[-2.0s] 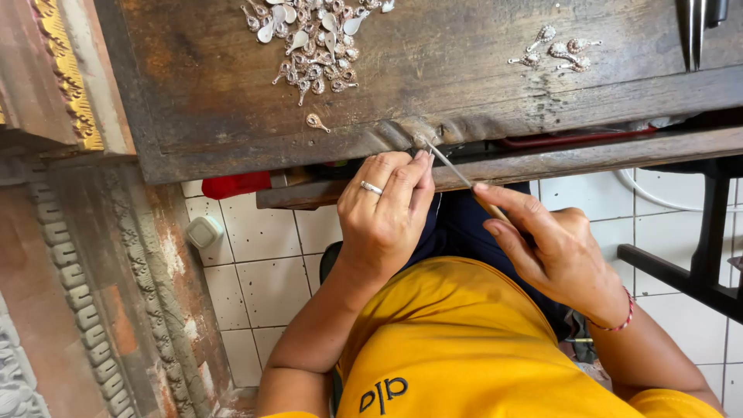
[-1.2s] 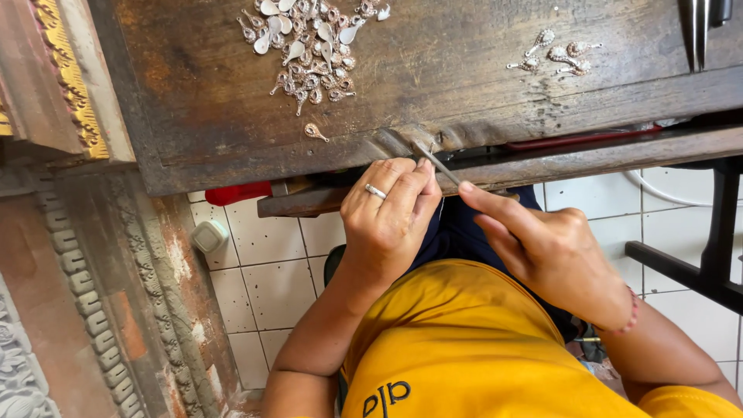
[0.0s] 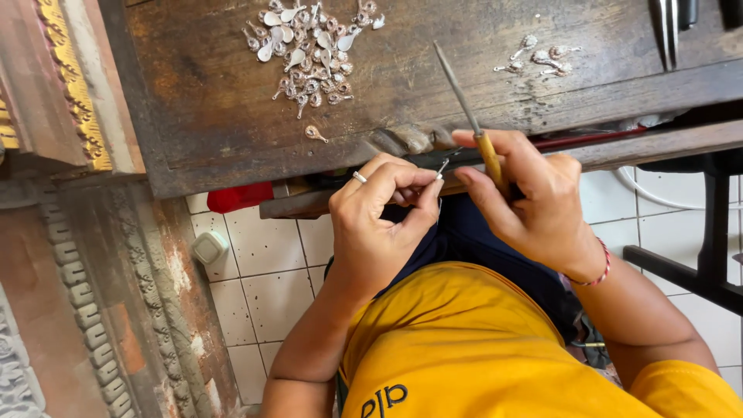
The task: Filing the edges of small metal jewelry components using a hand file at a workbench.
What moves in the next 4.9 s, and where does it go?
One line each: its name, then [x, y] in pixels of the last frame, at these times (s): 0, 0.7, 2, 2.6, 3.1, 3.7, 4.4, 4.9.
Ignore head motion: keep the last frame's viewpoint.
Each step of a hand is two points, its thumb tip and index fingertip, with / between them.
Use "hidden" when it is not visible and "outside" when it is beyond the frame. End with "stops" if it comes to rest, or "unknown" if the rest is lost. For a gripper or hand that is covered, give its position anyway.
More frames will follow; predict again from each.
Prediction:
hand file with wooden handle: [482, 138] [459, 165] [456, 177] [511, 152] [500, 146] [477, 187] [472, 198] [463, 189]
small silver teardrop jewelry piece: [441, 171] [425, 163] [420, 155] [441, 188] [460, 190] [422, 156] stops
left hand: [434, 180]/[433, 186] [421, 166]/[419, 179] [424, 159]/[426, 164] [440, 199]/[438, 198] [456, 201]/[456, 188] [412, 165]/[414, 167] [414, 164]/[416, 169] [413, 160]/[417, 173]
right hand: [463, 172]/[462, 138] [460, 208]/[479, 134] [479, 211]/[458, 178] [478, 178]/[475, 164] [473, 177]/[468, 180] [492, 216]/[475, 179] [488, 225]/[463, 195] [482, 214]/[454, 190]

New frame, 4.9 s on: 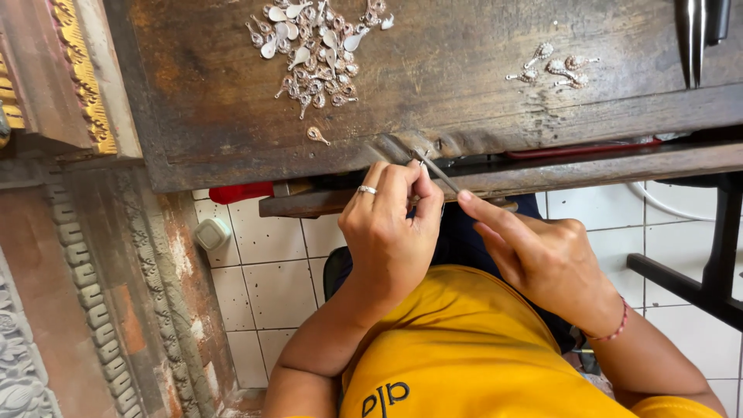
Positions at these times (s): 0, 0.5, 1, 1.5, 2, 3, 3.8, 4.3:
hand file with wooden handle: [464, 199] [494, 151] [467, 204] [461, 199] [467, 167] [515, 175] [477, 189] [465, 215]
small silver teardrop jewelry piece: [420, 163] [427, 176] [418, 165] [420, 165] [439, 190] [465, 193] [435, 175] [426, 165]
left hand: [414, 168]/[417, 182] [422, 188]/[422, 197] [411, 175]/[412, 179] [413, 174]/[413, 184] [431, 200]/[429, 202] [460, 199]/[460, 189] [430, 182]/[433, 182] [423, 175]/[427, 186]
right hand: [482, 225]/[455, 199] [485, 184]/[483, 143] [476, 225]/[466, 191] [462, 225]/[452, 194] [458, 187]/[459, 180] [478, 194]/[479, 190] [466, 211]/[484, 165] [476, 237]/[465, 204]

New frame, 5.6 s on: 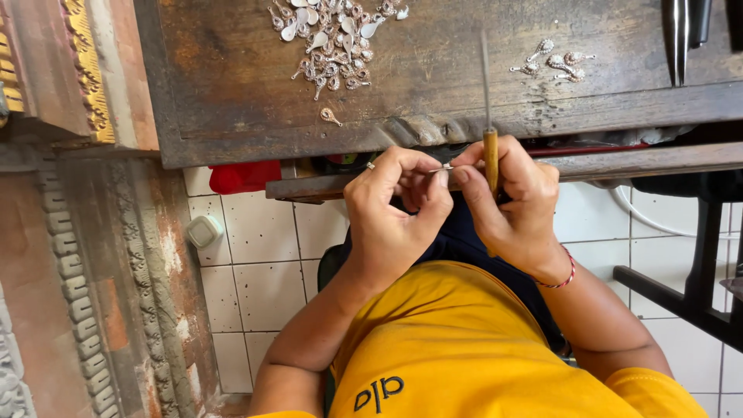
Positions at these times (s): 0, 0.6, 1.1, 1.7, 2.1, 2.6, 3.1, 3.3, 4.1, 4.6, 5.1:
hand file with wooden handle: [490, 137] [468, 180] [453, 205] [454, 183] [462, 193] [465, 196] [502, 147] [511, 154] [548, 152] outside outside
small silver teardrop jewelry piece: [446, 168] [424, 150] [427, 146] [430, 144] [430, 141] [431, 143] [460, 172] [473, 177] [493, 130] outside outside
left hand: [439, 175]/[435, 175] [427, 158]/[428, 166] [427, 149]/[436, 167] [428, 148]/[431, 172] [430, 147]/[429, 171] [429, 149]/[426, 170] [455, 165]/[460, 189] [456, 165]/[462, 192] [485, 131]/[488, 127] outside outside
right hand: [462, 167]/[466, 170] [472, 202]/[471, 164] [462, 225]/[454, 197] [459, 208]/[453, 177] [465, 212]/[456, 181] [469, 215]/[458, 185] [469, 179]/[473, 162] [475, 179]/[474, 168] [506, 166]/[512, 153] [664, 28]/[677, 7] [677, 19]/[684, 1]

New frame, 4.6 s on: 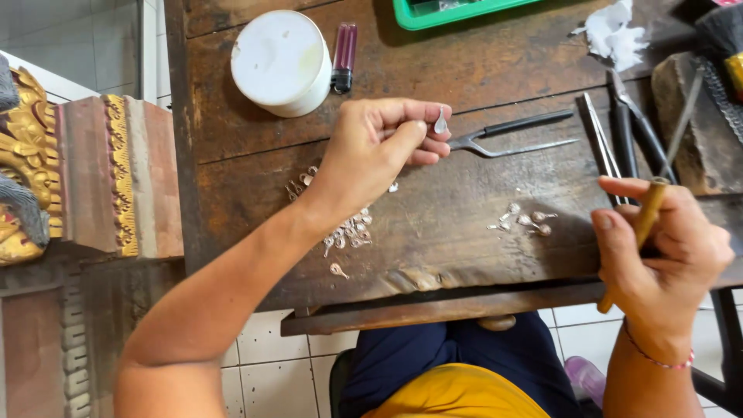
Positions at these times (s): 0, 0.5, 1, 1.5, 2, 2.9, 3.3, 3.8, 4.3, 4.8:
hand file with wooden handle: [657, 186] [665, 178] [676, 171] [676, 166] [695, 177] [481, 320] [455, 290] [457, 308] [476, 321] [475, 324]
small silver teardrop jewelry piece: [440, 123] [438, 140] [444, 146] [443, 143] [448, 238] [431, 296] stops
left hand: [424, 122]/[451, 115] [416, 142]/[446, 133] [438, 154]/[454, 138] [444, 158]/[452, 137] [437, 241]/[440, 248] [424, 305]/[429, 319] [425, 299]/[426, 325] [423, 302]/[431, 318] stops
right hand: [606, 202]/[611, 186] [613, 199]/[616, 181] [622, 199]/[626, 189] [624, 194]/[621, 182] [649, 207]/[653, 171] [493, 352]/[487, 323] [471, 318]/[458, 291] [473, 335]/[459, 310] [494, 351]/[477, 325] [492, 354]/[476, 327]

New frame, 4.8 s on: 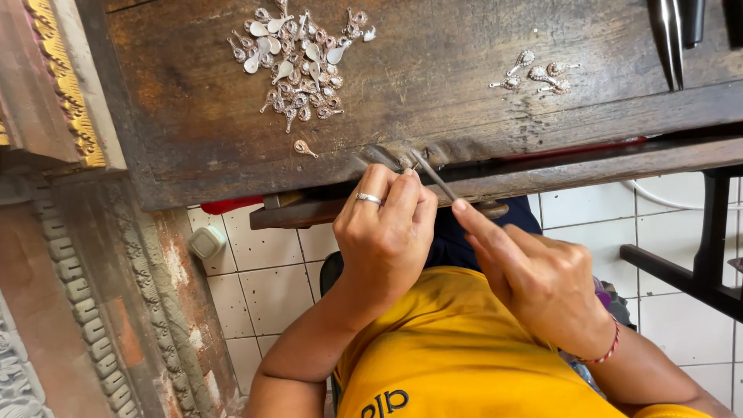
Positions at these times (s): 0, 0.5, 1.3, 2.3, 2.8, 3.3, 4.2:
hand file with wooden handle: [461, 207] [455, 207] outside outside outside outside [454, 215]
small silver teardrop jewelry piece: [411, 171] [410, 169] [448, 157] [449, 164] [428, 185] [407, 191] [413, 170]
left hand: [401, 177]/[411, 196] [400, 175]/[412, 195] [429, 174]/[451, 144] [432, 179]/[452, 152] [432, 193]/[428, 188] [407, 200]/[402, 198] [411, 176]/[413, 185]
right hand: [477, 238]/[461, 208] [471, 240]/[457, 207] outside outside [704, 12]/outside [707, 25]/outside [462, 236]/[449, 202]

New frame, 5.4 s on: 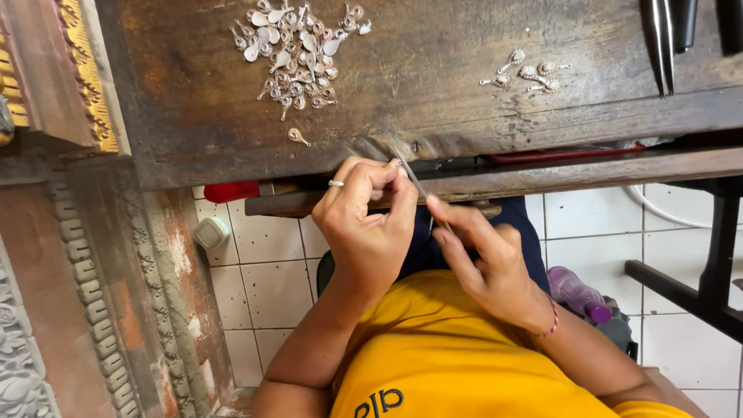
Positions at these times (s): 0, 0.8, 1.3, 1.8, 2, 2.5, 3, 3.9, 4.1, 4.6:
hand file with wooden handle: [433, 208] [434, 212] [450, 215] [427, 200] [437, 201] [430, 212] [420, 182] outside outside [478, 172]
small silver teardrop jewelry piece: [398, 166] [399, 163] [398, 163] [397, 162] [397, 161] [396, 162] [401, 164] [432, 131] [435, 130] [445, 147]
left hand: [393, 166]/[397, 181] [394, 165]/[400, 179] [394, 167]/[398, 179] [394, 166]/[397, 180] [395, 166]/[395, 178] [393, 167]/[397, 180] [395, 162]/[399, 178] [394, 116]/[434, 120] [398, 124]/[436, 116] [445, 153]/[448, 142]
right hand: [436, 230]/[420, 199] [438, 239]/[427, 207] [457, 240]/[447, 206] [434, 227]/[429, 195] [444, 225]/[438, 191] [436, 241]/[432, 204] [429, 208]/[416, 171] [680, 16]/outside [698, 28]/outside [483, 197]/[460, 162]

